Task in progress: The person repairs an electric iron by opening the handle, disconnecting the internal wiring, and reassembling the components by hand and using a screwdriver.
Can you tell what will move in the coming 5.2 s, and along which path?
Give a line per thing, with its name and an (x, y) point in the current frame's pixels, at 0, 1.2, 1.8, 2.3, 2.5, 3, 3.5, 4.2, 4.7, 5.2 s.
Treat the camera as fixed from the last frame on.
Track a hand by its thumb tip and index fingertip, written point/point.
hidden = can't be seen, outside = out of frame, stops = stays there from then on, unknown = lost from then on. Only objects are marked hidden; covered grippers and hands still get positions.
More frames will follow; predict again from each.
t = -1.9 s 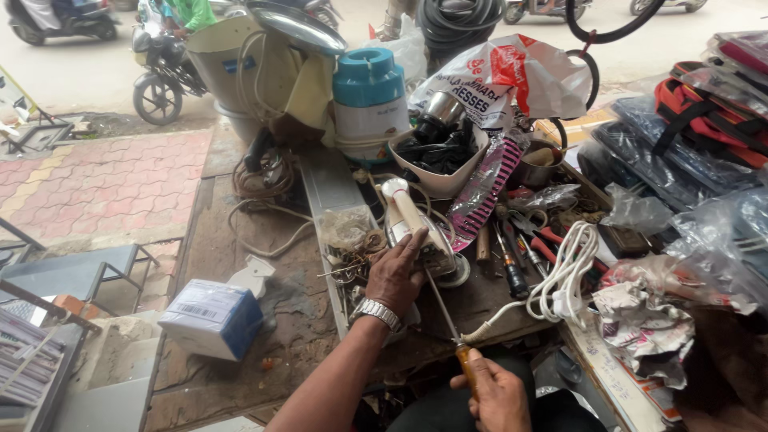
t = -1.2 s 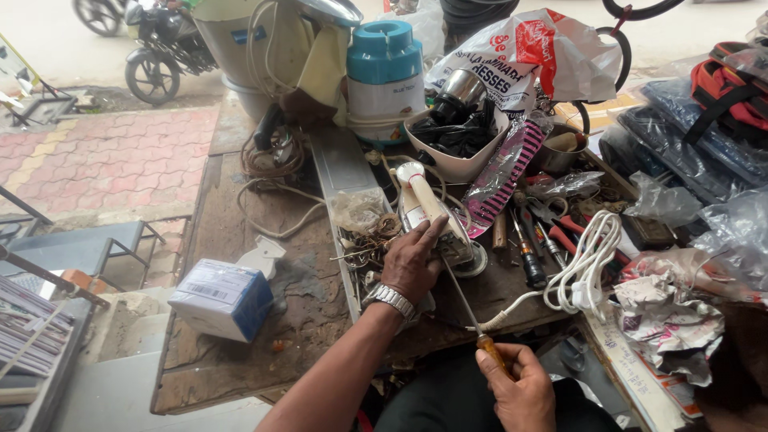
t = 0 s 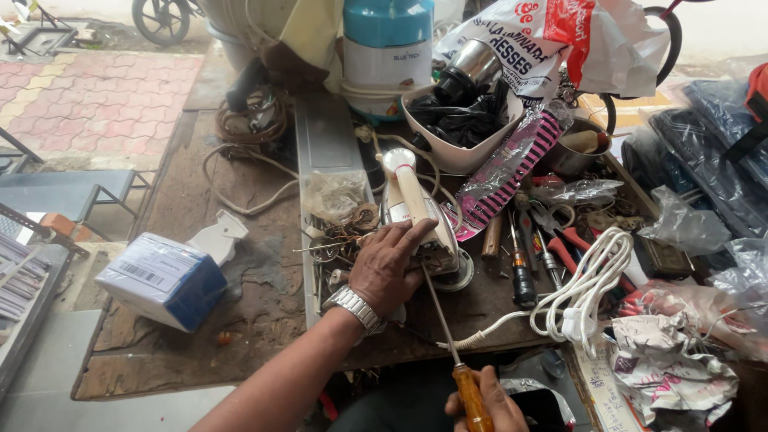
amber-handled screwdriver: (457, 362) (453, 360) (462, 356) (586, 363) (748, 364) outside (738, 412) stops
left hand: (418, 274)/(433, 218) (416, 278)/(429, 221) (418, 277)/(429, 220) (423, 275)/(429, 219) (427, 276)/(429, 219) (426, 277)/(430, 221) (420, 276)/(425, 219) (414, 275)/(423, 219) (405, 268)/(423, 220) (400, 272)/(423, 220)
right hand: (494, 372)/(464, 379) (483, 369)/(457, 380) (465, 376)/(486, 379) (589, 391)/(595, 380) (739, 394)/(763, 391) (741, 423)/outside (397, 339)/(407, 319) (427, 298)/(427, 289) (431, 294)/(430, 288) (430, 292)/(430, 284)

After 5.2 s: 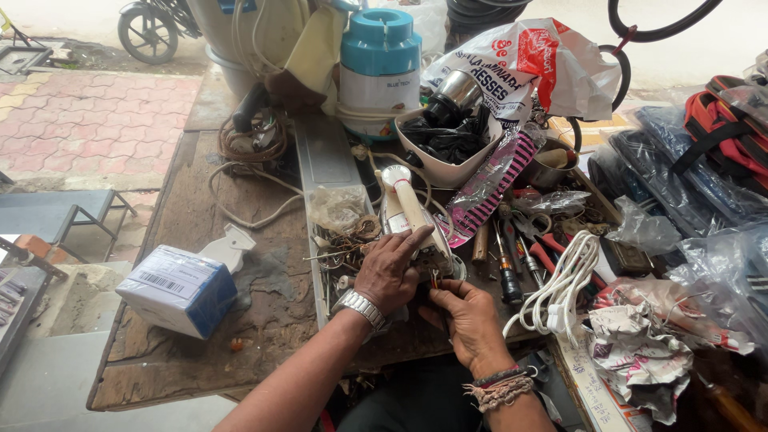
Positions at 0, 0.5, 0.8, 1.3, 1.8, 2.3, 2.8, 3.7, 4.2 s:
left hand: (408, 271)/(430, 222) (408, 274)/(428, 224) (409, 274)/(427, 225) (407, 274)/(425, 224) (411, 272)/(425, 225) (413, 271)/(416, 220) (430, 276)/(429, 269) (423, 271)/(411, 243) (415, 272)/(406, 228)
right hand: (435, 290)/(434, 283) (435, 291)/(439, 285) (428, 292)/(433, 285) (424, 283)/(428, 276) (423, 267)/(439, 261) (427, 284)/(451, 273) (444, 280)/(455, 273) (435, 284)/(436, 281) (425, 276)/(428, 276)

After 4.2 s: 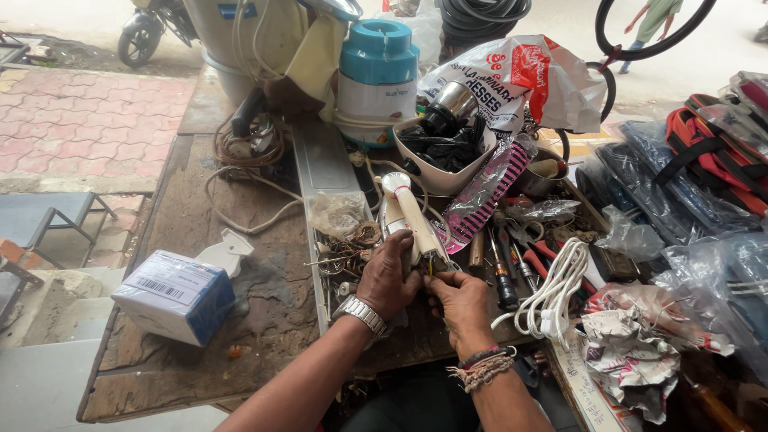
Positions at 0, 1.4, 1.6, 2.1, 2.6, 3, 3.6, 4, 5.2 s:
right hand: (425, 277)/(428, 278) (424, 272)/(425, 276) (425, 270)/(426, 274) (424, 269)/(431, 272) (429, 270)/(434, 267) (428, 269)/(438, 268) (429, 271)/(439, 270) (438, 294)/(425, 264) (493, 329)/(483, 290)

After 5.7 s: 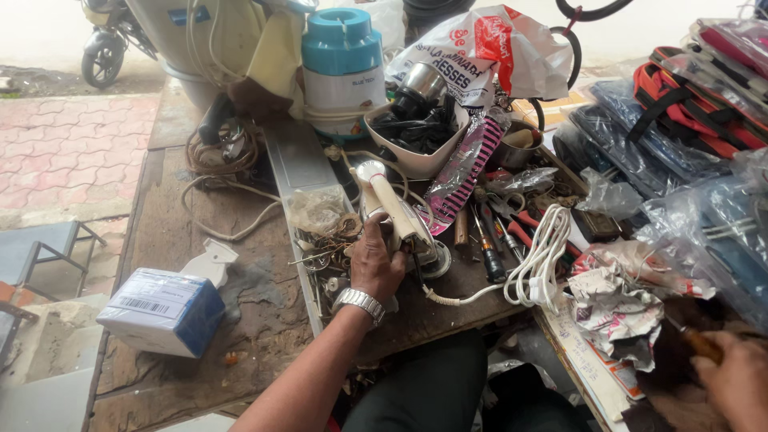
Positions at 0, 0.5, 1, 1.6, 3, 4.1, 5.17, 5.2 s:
amber-handled screwdriver: (685, 332) (530, 339) (472, 312) (468, 303) (459, 314) (475, 297) (471, 297) (469, 301)
left hand: (399, 250)/(384, 214) (404, 250)/(389, 204) stops
right hand: (694, 360)/(705, 334) (538, 371)/(550, 340) (478, 335)/(487, 301) (472, 328)/(480, 291) (462, 341)/(480, 330) (475, 314)/(486, 302) (474, 317)/(474, 317) (474, 314)/(469, 322)

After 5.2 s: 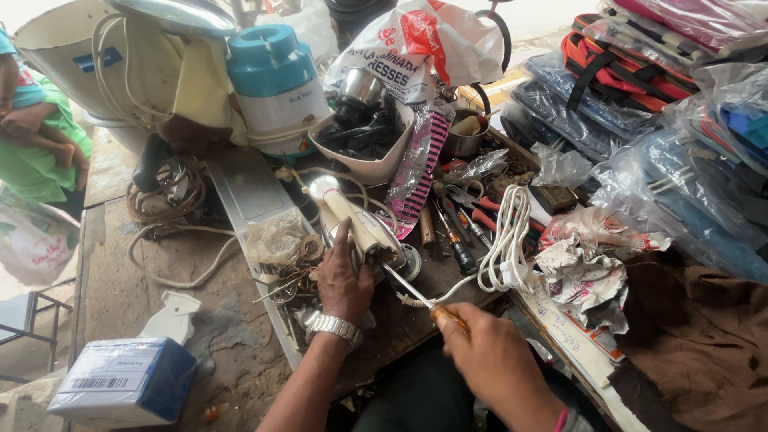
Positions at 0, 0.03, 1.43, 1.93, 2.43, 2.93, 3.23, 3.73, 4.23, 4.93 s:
amber-handled screwdriver: (432, 306) (432, 310) (425, 317) (424, 316) (425, 316) (426, 319) (422, 324) (427, 319) (426, 316) (428, 312)
right hand: (443, 322)/(445, 321) (443, 319)/(442, 326) (440, 319)/(433, 328) (427, 330)/(433, 305) (429, 335)/(437, 309) (431, 342)/(443, 317) (432, 335)/(425, 335) (430, 341)/(443, 318) (434, 328)/(443, 328) (435, 329)/(450, 314)

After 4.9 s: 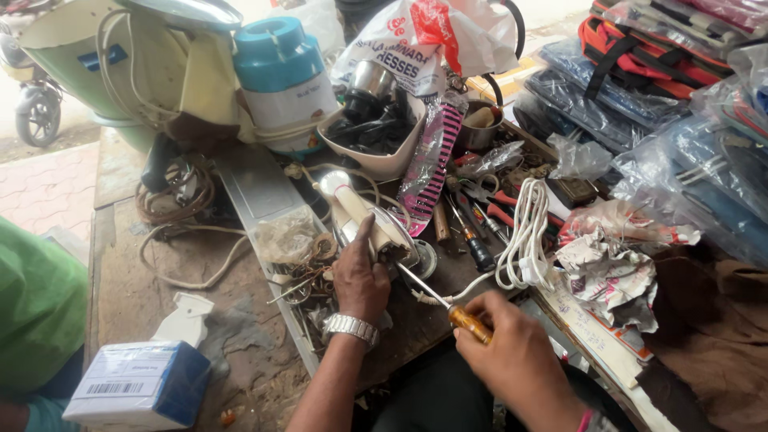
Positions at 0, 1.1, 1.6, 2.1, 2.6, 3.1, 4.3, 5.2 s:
amber-handled screwdriver: (450, 307) (448, 308) (443, 312) (438, 313) (433, 313) (484, 315) (704, 297) (704, 297)
right hand: (458, 325)/(473, 309) (456, 326)/(474, 308) (462, 319)/(453, 327) (443, 323)/(442, 298) (437, 317)/(437, 303) (490, 331)/(491, 313) (395, 268)/(404, 251) (412, 264)/(414, 254)

